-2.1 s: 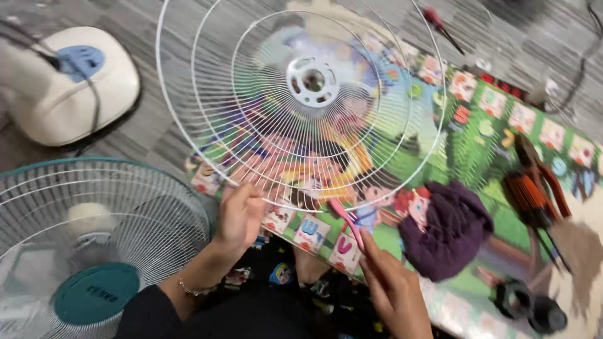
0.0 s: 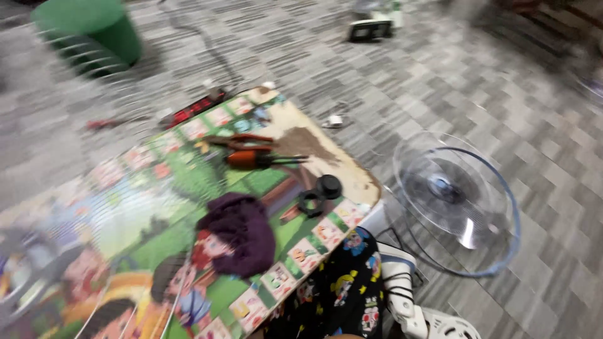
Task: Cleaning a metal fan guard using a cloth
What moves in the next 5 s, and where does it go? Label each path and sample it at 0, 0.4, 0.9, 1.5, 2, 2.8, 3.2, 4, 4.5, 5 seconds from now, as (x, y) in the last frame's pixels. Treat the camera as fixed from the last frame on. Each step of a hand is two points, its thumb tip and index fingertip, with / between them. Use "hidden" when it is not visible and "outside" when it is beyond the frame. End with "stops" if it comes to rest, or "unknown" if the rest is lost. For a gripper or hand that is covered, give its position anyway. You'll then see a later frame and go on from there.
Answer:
white wire fan guard: hidden (92, 257) (56, 305) outside outside outside outside outside outside outside

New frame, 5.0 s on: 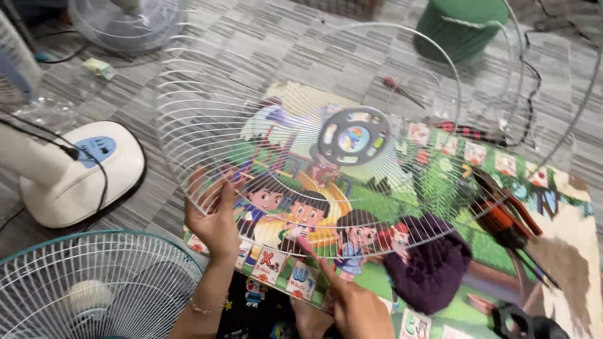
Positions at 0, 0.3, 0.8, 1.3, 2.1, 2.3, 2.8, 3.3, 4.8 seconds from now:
pink toothbrush: (318, 257) (335, 248) (330, 264) (342, 255) (337, 260) (335, 248) (333, 258) (335, 268) (345, 256)
left hand: (232, 187)/(198, 167) (233, 188)/(202, 169) (231, 186)/(200, 166) (227, 185)/(197, 167) (226, 190)/(195, 172) (229, 190)/(200, 172) (230, 187)/(199, 170) (228, 190)/(200, 171) (218, 188)/(197, 168)
right hand: (336, 299)/(323, 262) (353, 282)/(340, 245) (356, 298)/(341, 265) (369, 292)/(346, 250) (368, 292)/(344, 257) (371, 289)/(342, 244) (311, 308)/(344, 252) (296, 308)/(330, 254) (321, 311)/(354, 254)

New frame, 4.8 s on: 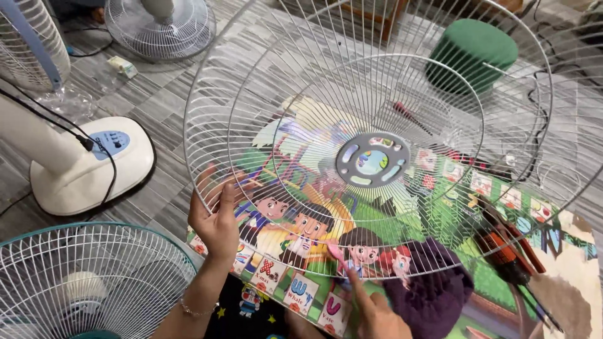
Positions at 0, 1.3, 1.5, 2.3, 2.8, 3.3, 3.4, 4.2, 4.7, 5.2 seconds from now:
white wire fan guard: (371, 161) (371, 151) (368, 150) (373, 155) (383, 166) (375, 159) (371, 157) (364, 160) (379, 163) (362, 155)
pink toothbrush: (347, 266) (370, 263) (374, 271) (359, 283) (377, 282) (387, 274) (414, 258) (417, 246) (384, 247) (382, 251)
left hand: (230, 188)/(212, 166) (223, 177)/(205, 165) (221, 175)/(204, 162) (215, 176)/(192, 164) (200, 178)/(173, 169) (211, 176)/(180, 164) (212, 179)/(183, 167) (211, 185)/(203, 176) (233, 184)/(225, 173) (234, 166)/(238, 155)
right hand: (318, 320)/(356, 266) (375, 307)/(378, 260) (386, 326)/(384, 270) outside/(368, 289) outside/(387, 282) (394, 332)/(397, 281) (409, 305)/(421, 266) (409, 306)/(416, 257) (383, 300)/(393, 252) (397, 288)/(397, 244)

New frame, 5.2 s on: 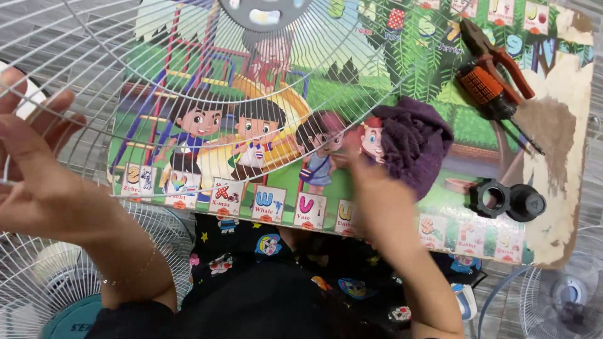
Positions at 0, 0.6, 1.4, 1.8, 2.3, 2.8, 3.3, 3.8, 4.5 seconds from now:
white wire fan guard: (266, 6) (245, 30) (265, 30) (277, 29) (275, 44) (274, 39) (247, 33) (261, 45) (261, 49)
pink toothbrush: (345, 141) (328, 153) (329, 183) (318, 162) (309, 161) (332, 157) (276, 179) (270, 170) (304, 175)
left hand: outside/(3, 91) (125, 149)/outside (100, 142)/(2, 86) (130, 104)/(27, 51) (311, 195)/(294, 126) (266, 175)/(260, 155) (263, 184)/(247, 119) (263, 194)/(248, 123) (284, 193)/(284, 168)
right hand: (369, 178)/(362, 128) (349, 203)/(337, 150) (368, 216)/(337, 176) (357, 205)/(328, 156) (338, 199)/(317, 154) (366, 175)/(342, 155) (328, 208)/(282, 168) (314, 198)/(283, 165) (331, 193)/(311, 177)

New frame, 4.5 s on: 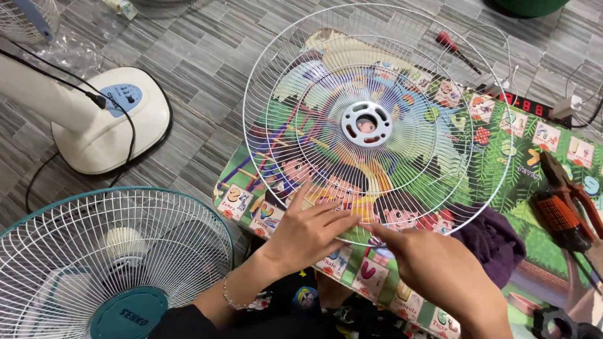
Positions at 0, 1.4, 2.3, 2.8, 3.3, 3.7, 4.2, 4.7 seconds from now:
white wire fan guard: (367, 124) (355, 117) (366, 122) (364, 117) (379, 112) (387, 116) (396, 115) (378, 119)
pink toothbrush: (371, 228) (361, 226) (370, 238) (368, 213) (483, 293) outside outside (459, 326)
left hand: (349, 239)/(358, 217) (335, 235)/(335, 214) (330, 231)/(312, 226) (328, 220)/(334, 212) (340, 225)/(347, 200) (346, 216)/(350, 204) (341, 212)/(354, 199) (337, 215)/(343, 208)
right hand: (395, 250)/(376, 232) (396, 252)/(370, 223) (401, 265)/(377, 238) (394, 241)/(381, 214) (465, 229)/(477, 205) (444, 256)/(448, 255) (560, 330)/(522, 266) (414, 281)/(412, 238)

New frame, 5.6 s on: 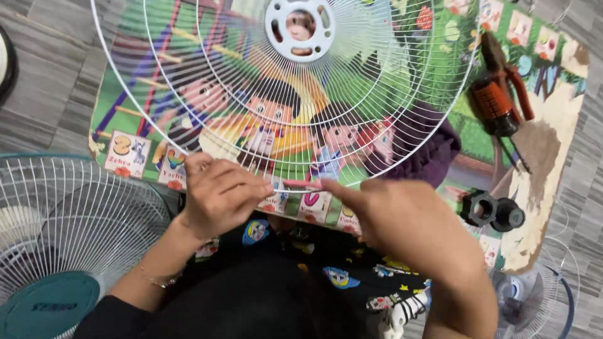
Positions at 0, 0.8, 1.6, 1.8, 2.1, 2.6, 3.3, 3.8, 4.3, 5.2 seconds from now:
white wire fan guard: (300, 25) (311, 47) (310, 40) (309, 36) (308, 34) (307, 33) (302, 46) (305, 37) (301, 40) (299, 49)
pink toothbrush: (319, 186) (314, 175) (296, 172) (290, 182) (286, 177) (280, 180) (289, 186) (290, 161) (291, 168) (285, 179)
left hand: (274, 182)/(269, 193) (303, 200)/(276, 143) (278, 195)/(261, 141) (267, 186)/(243, 168) (246, 166)/(213, 148) (271, 181)/(242, 129) (283, 203)/(180, 143) (281, 184)/(169, 130) (292, 191)/(172, 131) (301, 182)/(212, 132)
right hand: (363, 214)/(328, 182) (345, 212)/(324, 166) (338, 200)/(305, 163) (332, 217)/(302, 175) (325, 203)/(296, 174) (319, 217)/(289, 176) (331, 212)/(293, 181) (328, 202)/(301, 154) (330, 208)/(302, 163) (329, 207)/(299, 169)

